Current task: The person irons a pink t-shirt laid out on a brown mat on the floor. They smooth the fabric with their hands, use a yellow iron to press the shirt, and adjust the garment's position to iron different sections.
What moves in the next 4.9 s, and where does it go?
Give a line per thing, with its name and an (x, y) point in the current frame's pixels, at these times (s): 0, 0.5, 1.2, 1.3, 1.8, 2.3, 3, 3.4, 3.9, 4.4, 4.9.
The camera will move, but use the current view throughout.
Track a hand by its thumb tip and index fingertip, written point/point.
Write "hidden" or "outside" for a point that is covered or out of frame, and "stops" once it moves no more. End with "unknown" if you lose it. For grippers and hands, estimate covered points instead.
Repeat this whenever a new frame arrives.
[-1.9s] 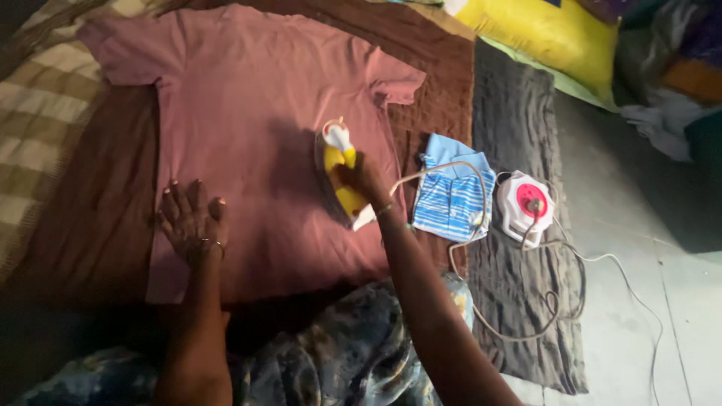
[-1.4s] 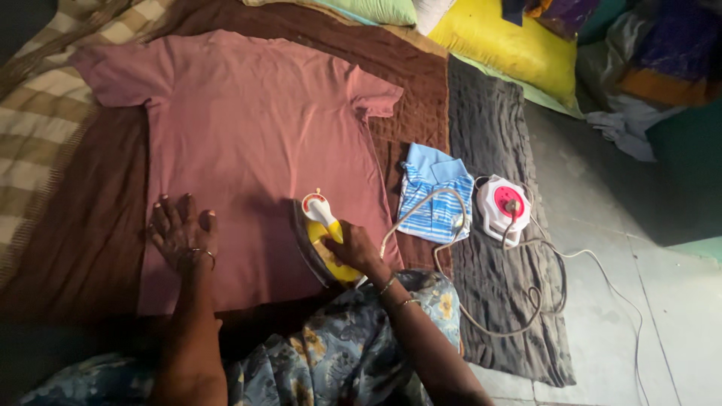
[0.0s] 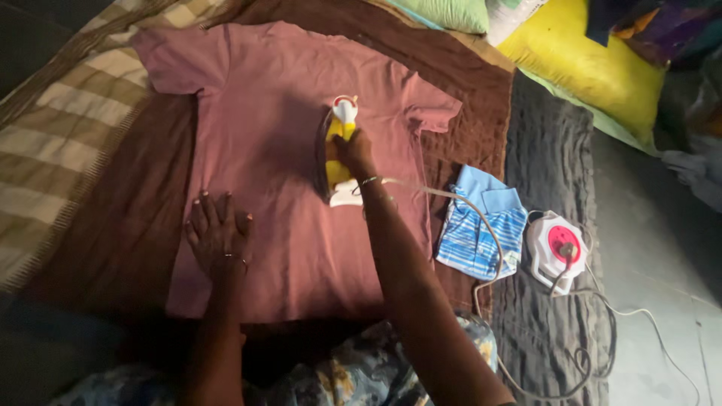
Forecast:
yellow and white iron: (340, 152) (316, 232) (308, 232) (308, 214) (309, 143) (297, 187) (293, 258) (280, 198) (267, 152) (272, 238) (256, 226)
left hand: (248, 213)/(225, 190) (234, 232)/(216, 201) (195, 233)/(172, 211) (196, 232)/(174, 213) (203, 232)/(178, 210) (189, 229)/(156, 218) (177, 227)/(164, 215) (185, 228)/(172, 217) (187, 230)/(176, 219) (186, 234)/(178, 224) (191, 225)/(183, 215)
right hand: (334, 133)/(346, 138) (308, 221)/(321, 217) (301, 218)/(314, 216) (301, 199)/(313, 197) (302, 127)/(315, 127) (289, 176)/(297, 184) (285, 250)/(295, 245) (272, 183)/(282, 184) (255, 137)/(263, 144) (257, 227)/(271, 230) (241, 212)/(256, 208)

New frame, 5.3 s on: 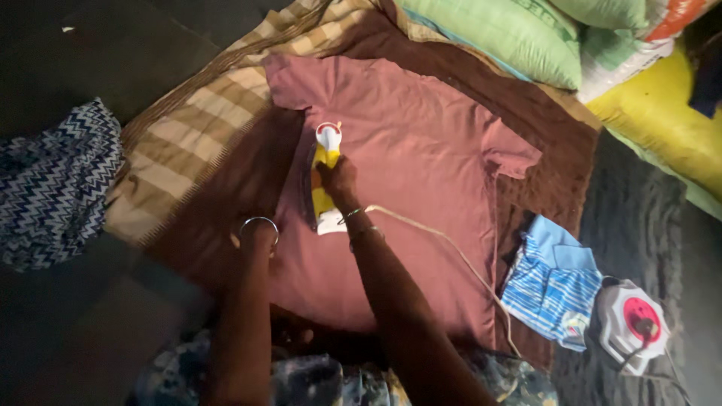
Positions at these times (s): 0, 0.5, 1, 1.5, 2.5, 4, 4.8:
yellow and white iron: (327, 180) (317, 185) (308, 233) (303, 293) (394, 283) (454, 205) (452, 188)
left hand: (276, 237)/(273, 229) (267, 220)/(264, 211) (245, 200)/(244, 194) (249, 197)/(253, 194) (318, 234)/(316, 205) (322, 224)/(310, 197) (327, 224)/(316, 197)
right hand: (316, 163)/(329, 167) (307, 172)/(313, 175) (298, 226)/(304, 224) (296, 299)/(287, 284) (392, 283)/(398, 266) (452, 190)/(457, 193) (450, 177)/(458, 173)

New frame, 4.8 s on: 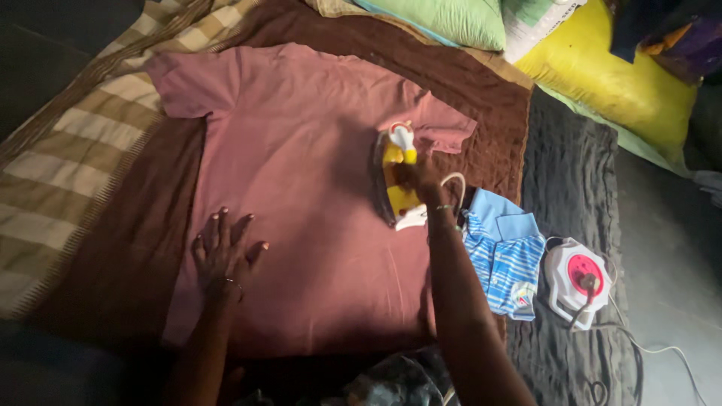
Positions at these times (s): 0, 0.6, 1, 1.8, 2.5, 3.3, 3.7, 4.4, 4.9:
yellow and white iron: (399, 176) (376, 177) (373, 130) (394, 218) (415, 176) (409, 257) (410, 251) (383, 301) (356, 300)
right hand: (395, 164)/(403, 159) (375, 157)/(387, 158) (370, 109)/(386, 102) (396, 197)/(418, 174) (415, 155)/(424, 162) (405, 246)/(411, 242) (405, 241)/(412, 239) (381, 317)/(369, 292) (360, 303)/(358, 278)

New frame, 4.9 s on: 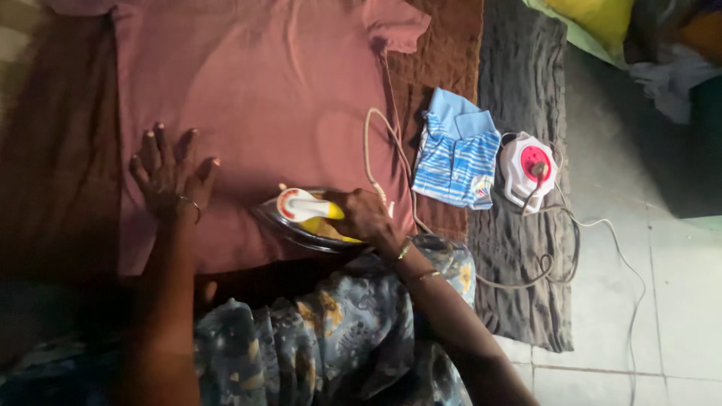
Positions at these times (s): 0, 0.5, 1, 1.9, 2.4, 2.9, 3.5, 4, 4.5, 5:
yellow and white iron: (319, 220) (385, 182) (422, 179) (456, 179) (446, 174) (455, 179) (455, 179) (455, 179) (455, 179) (458, 185)
pink t-shirt: (255, 107) (255, 107) (255, 107) (255, 107) (255, 107) (253, 110) (265, 127) (281, 174) (266, 171) (266, 171)
left hand: (216, 162)/(191, 130) (219, 163)/(193, 130) (218, 165)/(193, 132) (215, 161)/(190, 128) (189, 145)/(159, 117) (139, 134)/(115, 138) (96, 150)/(105, 122) (78, 231)/(115, 222) (242, 183)/(242, 150) (316, 257)/(327, 223)
right hand: (324, 221)/(320, 197) (382, 169)/(399, 156) (430, 165)/(433, 168) (469, 159)/(472, 166) (445, 149)/(470, 135) (384, 149)/(396, 131) (415, 161)/(414, 152) (429, 229)/(438, 227) (487, 180)/(505, 172) (466, 167)/(462, 169)

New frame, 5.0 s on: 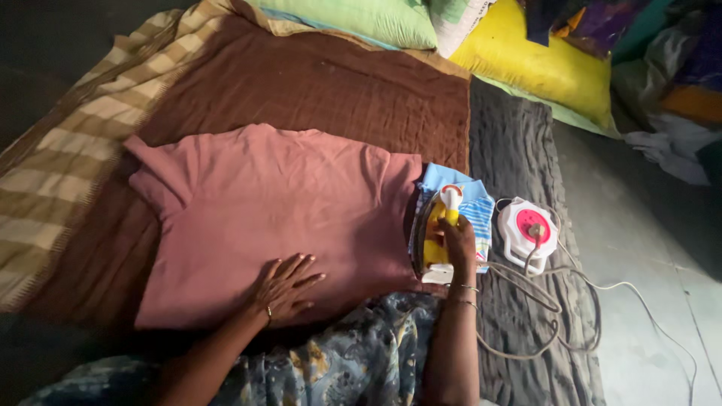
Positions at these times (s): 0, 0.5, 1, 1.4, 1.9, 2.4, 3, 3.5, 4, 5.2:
yellow and white iron: (441, 233) (461, 217) (370, 231) (344, 240) (335, 221) (327, 195) (330, 166) (342, 156) (329, 194) (349, 173)
left hand: (311, 305)/(322, 273) (310, 304)/(319, 272) (278, 254)/(265, 224) (252, 243)/(231, 218) (235, 240)/(214, 221) (237, 240)/(215, 220) (238, 237)/(216, 213) (240, 241)/(218, 219) stops
right hand: (444, 217)/(443, 219) (459, 210)/(464, 209) (371, 217)/(370, 217) (341, 227)/(346, 231) (328, 203)/(341, 205) (327, 181)/(350, 152) (325, 146)/(334, 146) (336, 141)/(346, 133) (326, 172)/(342, 149) (345, 151)/(350, 160)

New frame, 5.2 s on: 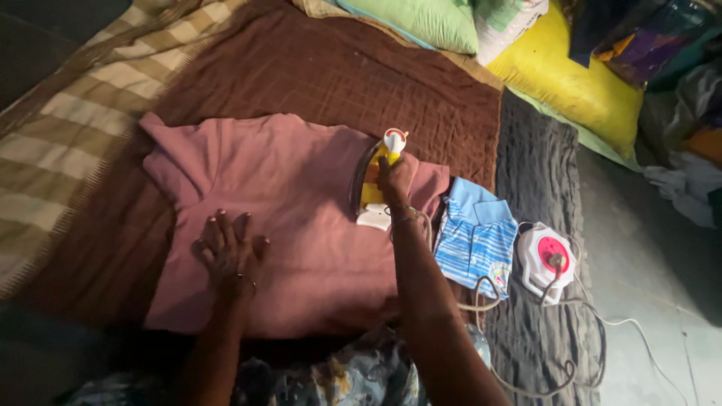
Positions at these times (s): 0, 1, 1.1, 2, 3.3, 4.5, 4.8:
yellow and white iron: (381, 179) (354, 188) (354, 188) (326, 223) (310, 201) (307, 220) (304, 216)
left hand: (264, 239)/(243, 215) (266, 241)/(247, 215) (266, 238)/(247, 213) (265, 240)/(242, 210) (266, 233)/(241, 206) (231, 164)/(211, 139) (224, 161)/(197, 143)
right hand: (381, 156)/(383, 165) (351, 168)/(357, 177) (351, 167)/(357, 175) (321, 206)/(325, 211) (302, 182)/(309, 192) (300, 204)/(306, 208) (298, 201)/(306, 207)

